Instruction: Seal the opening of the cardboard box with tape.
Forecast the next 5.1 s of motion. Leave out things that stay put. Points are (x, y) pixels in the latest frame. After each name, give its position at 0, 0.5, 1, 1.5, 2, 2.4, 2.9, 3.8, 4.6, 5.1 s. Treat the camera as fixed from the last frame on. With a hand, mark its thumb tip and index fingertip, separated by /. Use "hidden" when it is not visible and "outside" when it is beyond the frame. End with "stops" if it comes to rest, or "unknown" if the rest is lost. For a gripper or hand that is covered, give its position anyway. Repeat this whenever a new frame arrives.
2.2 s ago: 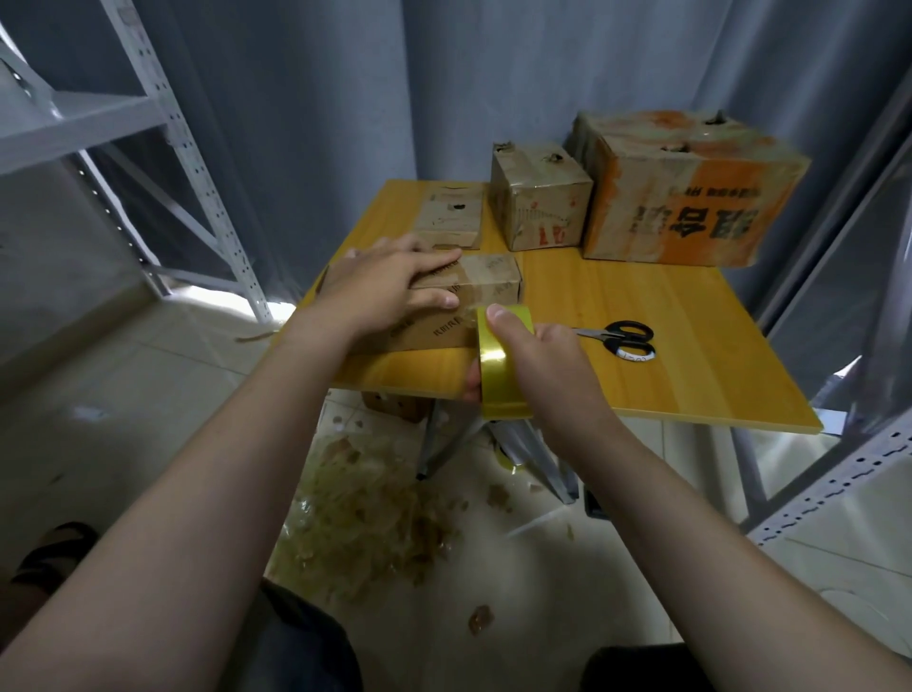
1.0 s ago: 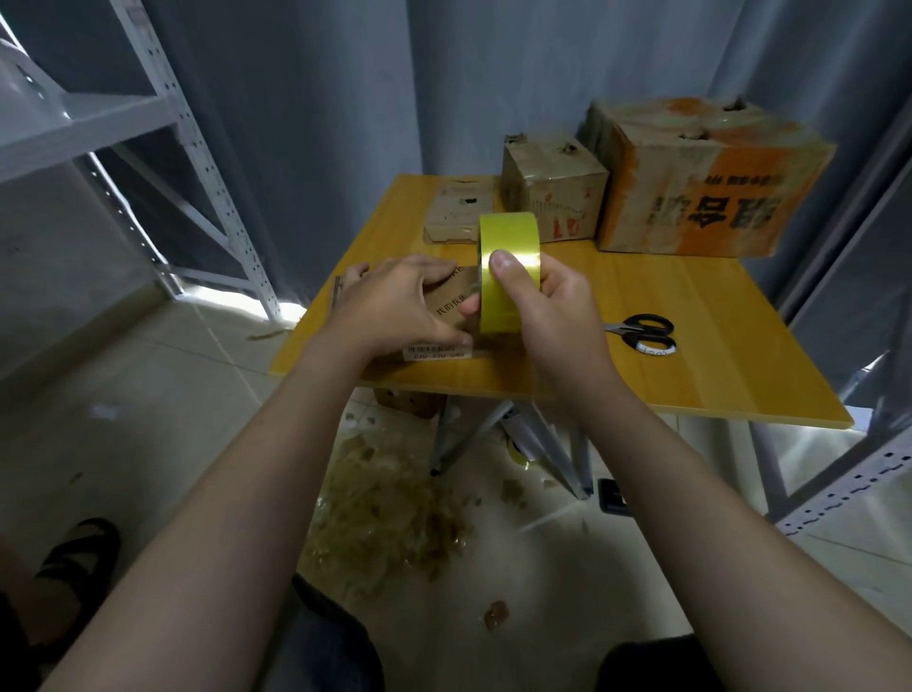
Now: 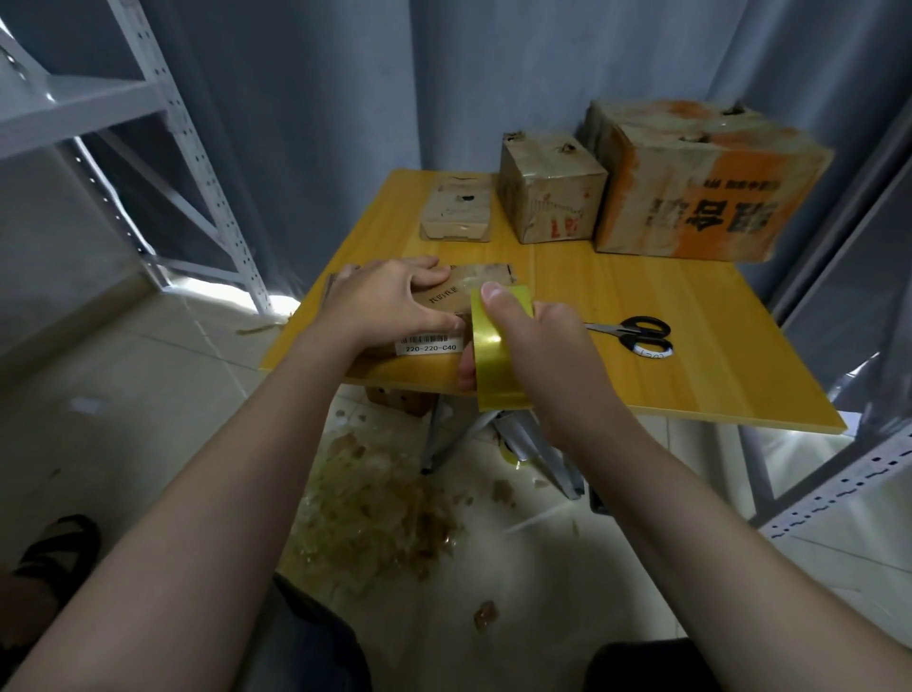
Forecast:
long cardboard box with white label: (420, 308) (423, 306) (423, 305) (421, 285) (414, 278) (414, 292) (404, 317) (399, 283) (412, 307) (416, 299)
yellow tape roll: (503, 348) (497, 366) (496, 334) (506, 290) (497, 289) (491, 340) (491, 375) (472, 336) (501, 314) (496, 345)
left hand: (470, 316)/(453, 265) (465, 302)/(459, 265) (463, 268)/(457, 265) (459, 238)/(433, 256) (450, 241)/(441, 246) (451, 315)/(441, 267) (465, 312)/(441, 277) (446, 244)/(417, 248) (447, 279)/(455, 257) (438, 251)/(444, 240)
right hand: (486, 285)/(470, 346) (482, 305)/(467, 359) (483, 310)/(460, 316) (499, 278)/(486, 283) (498, 259)/(478, 277) (486, 305)/(472, 325) (475, 346)/(468, 373) (459, 288)/(445, 308) (498, 272)/(477, 295) (491, 307)/(471, 316)

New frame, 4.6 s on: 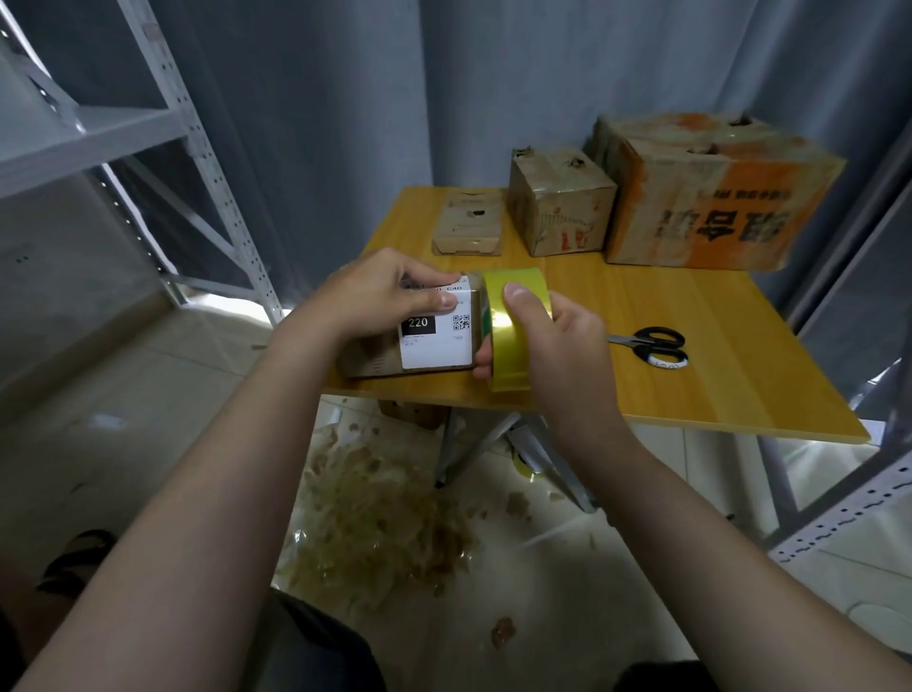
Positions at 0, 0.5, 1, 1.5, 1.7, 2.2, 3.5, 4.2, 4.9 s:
long cardboard box with white label: (428, 322) (431, 314) (436, 306) (440, 347) (441, 347) (435, 314) (433, 319) (427, 335) (428, 352)
yellow tape roll: (516, 328) (511, 359) (520, 305) (514, 302) (516, 301) (516, 345) (508, 397) (471, 448) (472, 450)
black-handled scissors: (644, 344) (644, 344) (644, 344) (644, 344) (644, 344) (644, 344) (644, 344) (644, 344) (619, 350)
left hand: (462, 295)/(469, 273) (452, 268)/(457, 257) (454, 252)/(437, 265) (469, 359)/(484, 317) (473, 381)/(485, 323) (478, 319)/(463, 278) (475, 315)/(466, 286) (428, 324)/(447, 307) (495, 378)/(496, 388)
right hand: (512, 288)/(492, 311) (506, 321)/(486, 330) (520, 273)/(499, 288) (519, 247)/(512, 306) (514, 246)/(498, 292) (501, 291)/(487, 322) (487, 338)/(471, 379) (461, 397)/(441, 403) (582, 345)/(586, 365)

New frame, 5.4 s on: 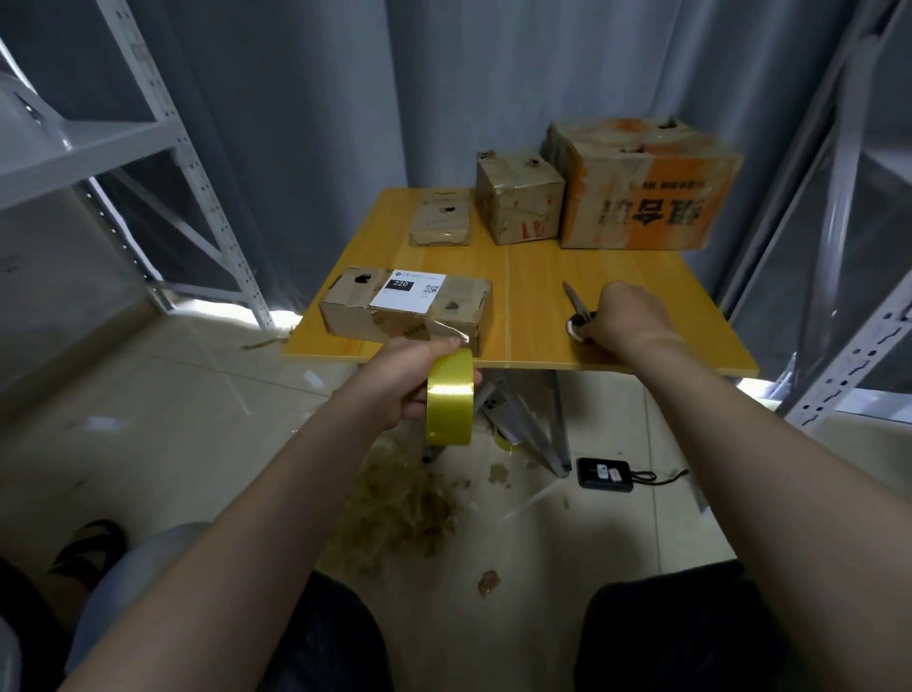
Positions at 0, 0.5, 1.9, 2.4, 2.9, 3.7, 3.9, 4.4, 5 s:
yellow tape roll: (450, 395) (428, 409) (429, 407) (437, 395) (444, 427) (474, 424) (473, 447) (481, 356) (487, 354)
black-handled scissors: (581, 314) (527, 322) (491, 362) (495, 349) (503, 363) (556, 277) (580, 302) (580, 307) (580, 313)
left hand: (459, 338)/(461, 355) (439, 347)/(446, 357) (440, 349)/(440, 362) (449, 339)/(451, 350) (463, 371)/(467, 381) (485, 368)/(491, 385) (492, 391)/(498, 392) (482, 311)/(486, 291) (485, 295)/(468, 288)
right hand: (577, 326)/(605, 330) (535, 349)/(530, 363) (486, 370)/(508, 386) (491, 359)/(504, 371) (503, 390)/(522, 391) (551, 271)/(528, 307) (560, 310)/(590, 322) (478, 297)/(480, 298) (496, 281)/(499, 289)

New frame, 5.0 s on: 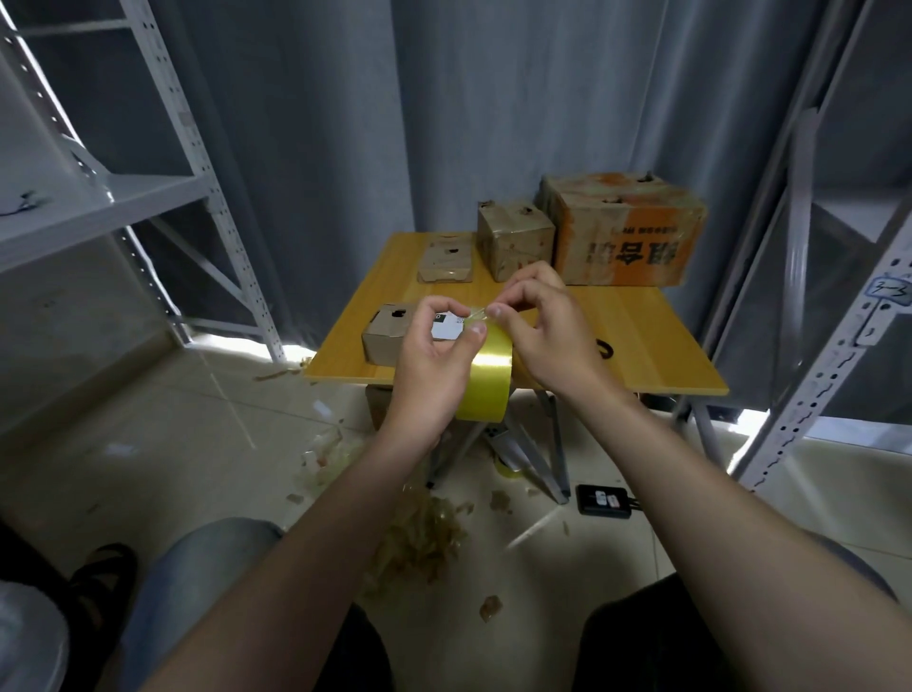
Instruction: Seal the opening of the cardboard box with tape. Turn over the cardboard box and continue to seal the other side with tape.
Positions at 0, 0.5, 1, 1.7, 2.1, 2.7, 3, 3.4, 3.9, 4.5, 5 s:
long cardboard box with white label: (425, 335) (425, 335) (425, 335) (468, 277) (488, 270) (483, 276) (469, 267) (475, 254) (491, 256) (488, 261) (477, 259)
yellow tape roll: (484, 370) (502, 359) (559, 297) (618, 310) stops
left hand: (482, 320)/(469, 314) (499, 315)/(500, 301) (544, 262)/(541, 253) (498, 280)/(470, 255) (511, 271)/(465, 247) (510, 277)/(471, 260) (488, 265)/(461, 243) (503, 274)/(476, 230) (519, 277)/(497, 239) (487, 280)/(480, 243) (474, 261)/(443, 223)
right hand: (492, 310)/(495, 316) (506, 298)/(506, 302) (568, 264)/(602, 253) (546, 221)/(556, 230) (539, 191)/(519, 223) (556, 214)/(538, 222) (541, 199)/(524, 212) (530, 181)/(510, 204) (562, 182)/(538, 212) (556, 189)/(538, 196) (487, 225)/(511, 205)

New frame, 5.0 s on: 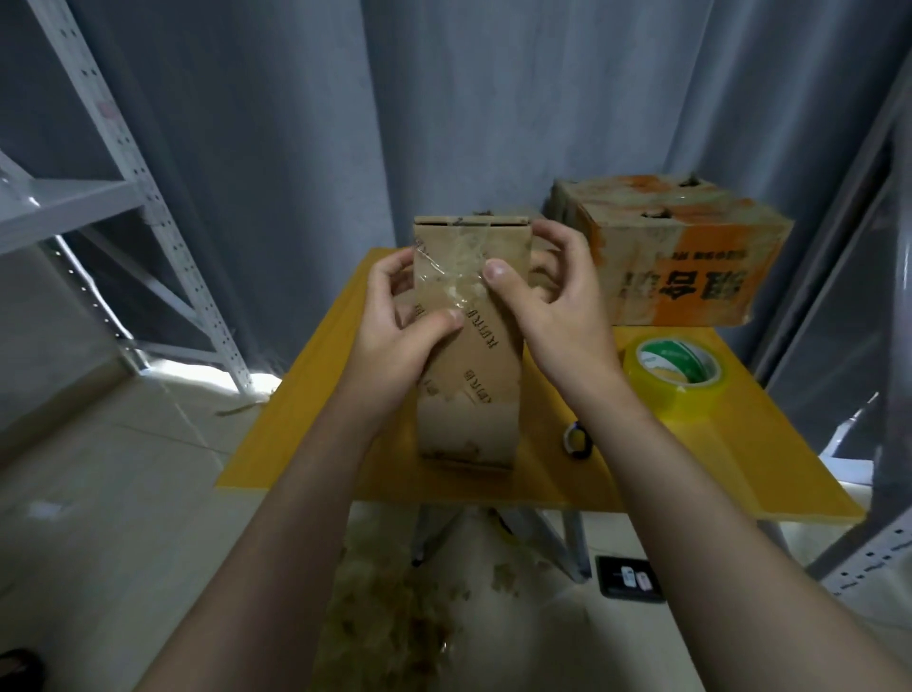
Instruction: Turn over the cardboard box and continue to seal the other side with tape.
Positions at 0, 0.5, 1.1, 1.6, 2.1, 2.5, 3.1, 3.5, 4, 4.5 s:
long cardboard box with white label: (472, 342) (490, 359) (511, 375) (504, 374) (511, 378) (501, 381) (426, 312) (451, 293) (446, 289) (417, 366)
left hand: (467, 323)/(419, 258) (544, 335)/(437, 230) (567, 374)/(472, 234) (535, 372)/(459, 245) (505, 339)/(509, 299) (503, 337)/(495, 292) (375, 281)/(395, 284) (452, 345)/(433, 288) (420, 310)/(395, 284) (479, 362)/(453, 318)
right hand: (488, 267)/(524, 230) (543, 184)/(518, 227) (626, 216)/(579, 233) (609, 216)/(573, 229) (617, 207)/(560, 254) (618, 222)/(580, 246) (459, 314)/(473, 325) (474, 297)/(491, 310) (443, 347)/(484, 307) (504, 341)/(481, 337)

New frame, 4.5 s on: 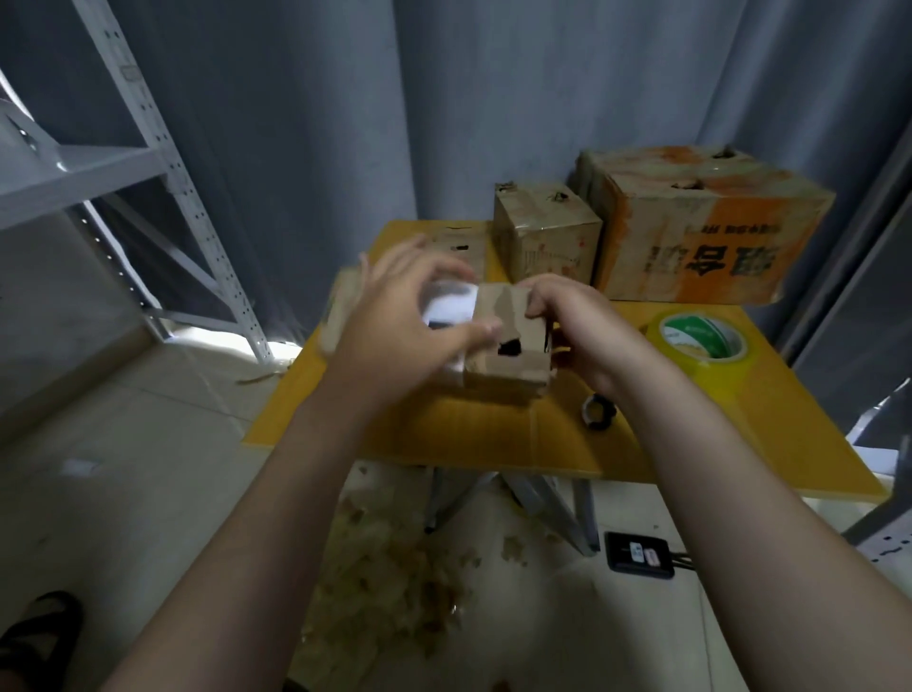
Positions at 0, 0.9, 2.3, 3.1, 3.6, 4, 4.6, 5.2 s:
long cardboard box with white label: (439, 331) (434, 368) (430, 375) (430, 375) (413, 406) stops
yellow tape roll: (698, 351) (616, 262) (513, 373) (490, 548) (511, 668) (435, 597) (446, 567) (459, 564)
left hand: (502, 326)/(477, 283) (532, 333)/(525, 284) (524, 311)/(536, 358) (513, 459)/(464, 415) (533, 548)/(510, 481) (470, 477)/(480, 507) (477, 464)/(484, 494) (489, 472)/(494, 494)
right hand: (526, 309)/(502, 305) (608, 287)/(622, 226) (524, 241)/(537, 258) (493, 319)/(500, 333) (497, 368)/(507, 385) (491, 326)/(500, 343) (492, 341)/(501, 362) (489, 346)/(513, 387)

